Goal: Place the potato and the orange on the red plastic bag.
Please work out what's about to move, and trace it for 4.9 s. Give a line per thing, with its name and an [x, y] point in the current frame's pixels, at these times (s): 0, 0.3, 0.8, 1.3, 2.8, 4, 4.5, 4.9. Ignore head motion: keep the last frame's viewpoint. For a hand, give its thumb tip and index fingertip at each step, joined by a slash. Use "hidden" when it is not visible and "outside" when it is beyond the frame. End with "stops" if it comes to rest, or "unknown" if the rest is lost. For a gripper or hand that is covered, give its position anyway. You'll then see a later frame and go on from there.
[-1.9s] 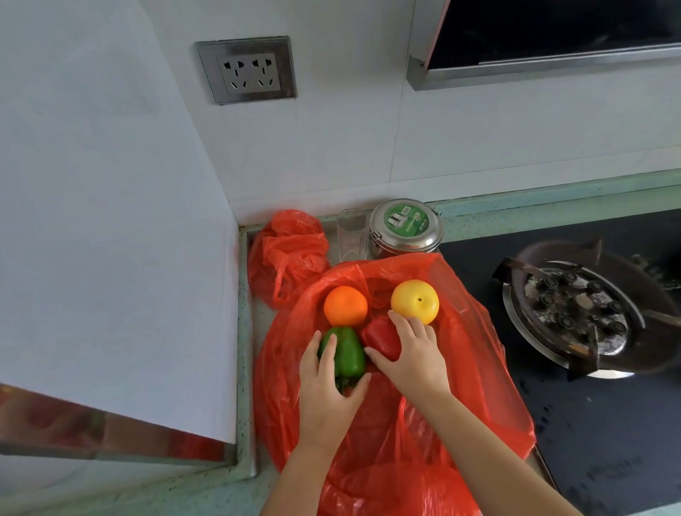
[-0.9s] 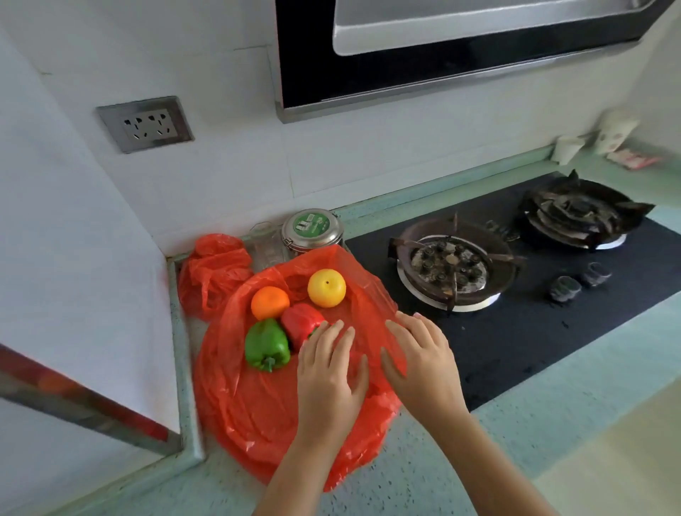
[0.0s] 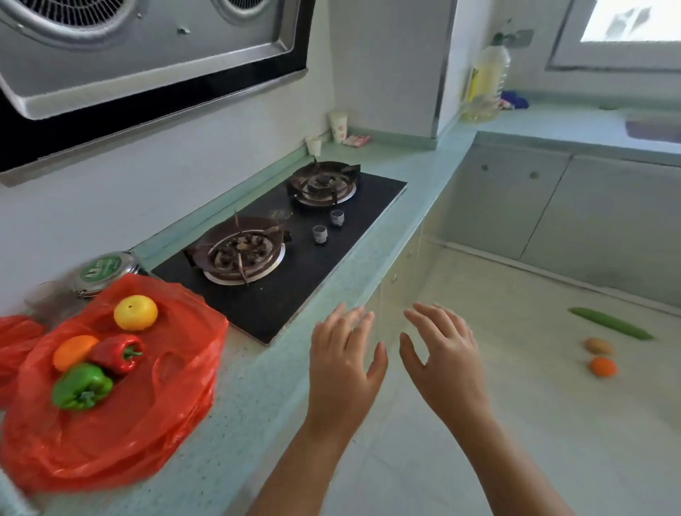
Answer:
left hand: [381, 334]/[371, 310] [484, 363]/[469, 330] [632, 362]/[617, 334] [648, 264]/[643, 253] outside outside [658, 298]/[655, 296] [624, 327]/[624, 323]
right hand: [405, 331]/[406, 313] [518, 359]/[517, 337] outside outside outside outside [673, 310]/[676, 313] [635, 346]/[637, 347]

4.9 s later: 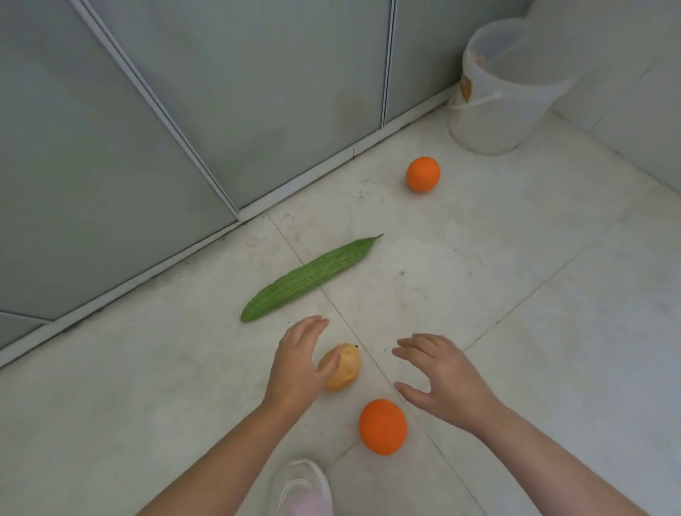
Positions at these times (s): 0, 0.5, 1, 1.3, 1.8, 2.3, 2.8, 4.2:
potato: [340, 366] [343, 366] [347, 369] [347, 369] [341, 361] [333, 332] hidden hidden
orange: [383, 427] [383, 427] [380, 432] [382, 429] [419, 387] [505, 359] hidden hidden
left hand: [340, 347]/[329, 317] [355, 377]/[338, 345] [356, 379]/[341, 345] [360, 379]/[342, 346] [358, 372]/[335, 341] [367, 353]/[324, 284] unknown
right hand: [395, 385]/[393, 358] [385, 431]/[377, 387] [372, 445]/[367, 395] [374, 440]/[373, 393] [411, 399]/[421, 358] [491, 378]/[532, 303] unknown

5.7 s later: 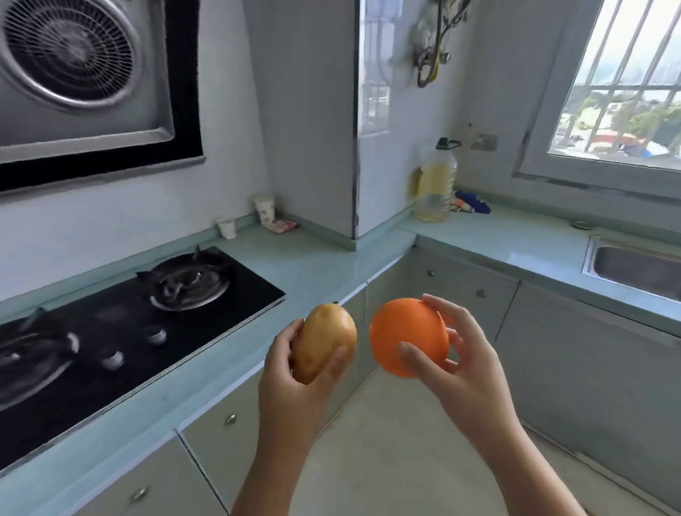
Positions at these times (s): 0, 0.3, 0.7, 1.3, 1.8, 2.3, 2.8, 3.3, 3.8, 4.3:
potato: [323, 344] [131, 425] outside outside outside outside outside outside outside outside
orange: [409, 337] [239, 381] [28, 410] outside outside outside outside outside outside outside
left hand: [349, 355]/[308, 316] [148, 434]/[120, 391] outside outside outside outside outside outside outside outside
right hand: [400, 355]/[417, 302] [201, 410]/[222, 351] outside outside outside outside outside outside outside outside

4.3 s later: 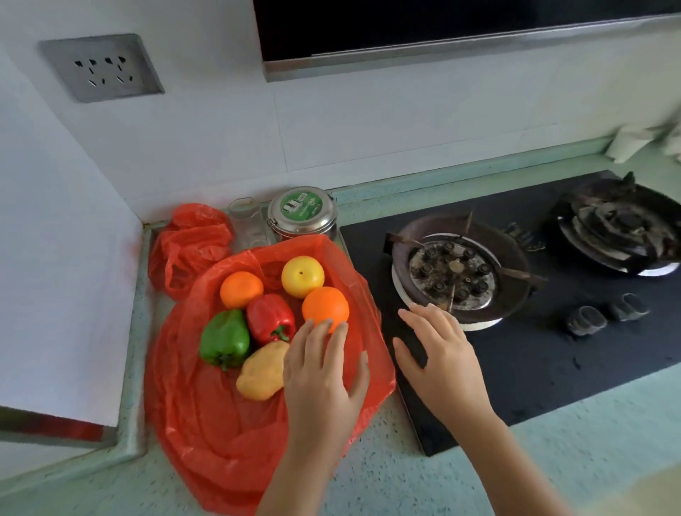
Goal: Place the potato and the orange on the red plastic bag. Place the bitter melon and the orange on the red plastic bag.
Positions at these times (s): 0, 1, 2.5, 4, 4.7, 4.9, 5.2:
left hand: [358, 349]/[341, 325] outside unknown
right hand: [396, 336]/[401, 313] outside unknown

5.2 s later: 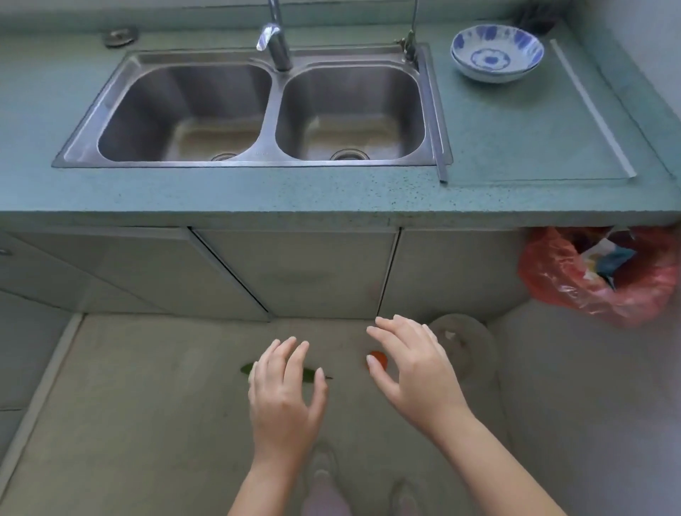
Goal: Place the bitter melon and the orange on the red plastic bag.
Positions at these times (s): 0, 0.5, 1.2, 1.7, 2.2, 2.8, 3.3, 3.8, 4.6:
green bitter melon: [283, 372] [283, 372] [283, 372] [283, 372] [286, 371] [283, 382] [304, 378] [284, 362] [217, 353]
orange: [377, 362] [377, 362] [377, 362] [377, 362] [381, 365] [376, 368] [357, 356] [339, 336] [317, 274]
left hand: [317, 367]/[304, 343] [316, 369]/[310, 357] [310, 370]/[305, 364] [313, 373]/[304, 373] [312, 381]/[304, 371] [308, 389]/[306, 371] [322, 371]/[314, 359] [305, 351]/[299, 341] [258, 329]/[226, 311]
right hand: [371, 355]/[369, 331] [357, 359]/[357, 347] [355, 367]/[356, 357] [364, 363]/[367, 350] [373, 371]/[375, 353] [368, 375]/[371, 357] [349, 363]/[350, 345] [329, 345]/[333, 322] [286, 305]/[291, 222]

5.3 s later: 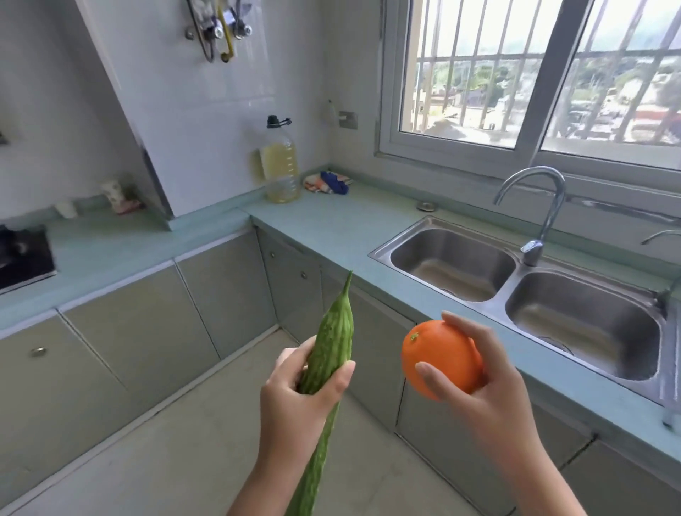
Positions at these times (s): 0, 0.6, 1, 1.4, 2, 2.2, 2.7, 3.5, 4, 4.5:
green bitter melon: [321, 398] [51, 374] outside outside outside outside outside outside outside outside
orange: [442, 360] [47, 304] outside outside outside outside outside outside outside outside
left hand: [353, 370]/[339, 340] [68, 344]/[51, 337] outside outside outside outside outside outside outside outside
right hand: [421, 382]/[439, 317] [43, 326]/[65, 273] outside outside outside outside outside outside outside outside

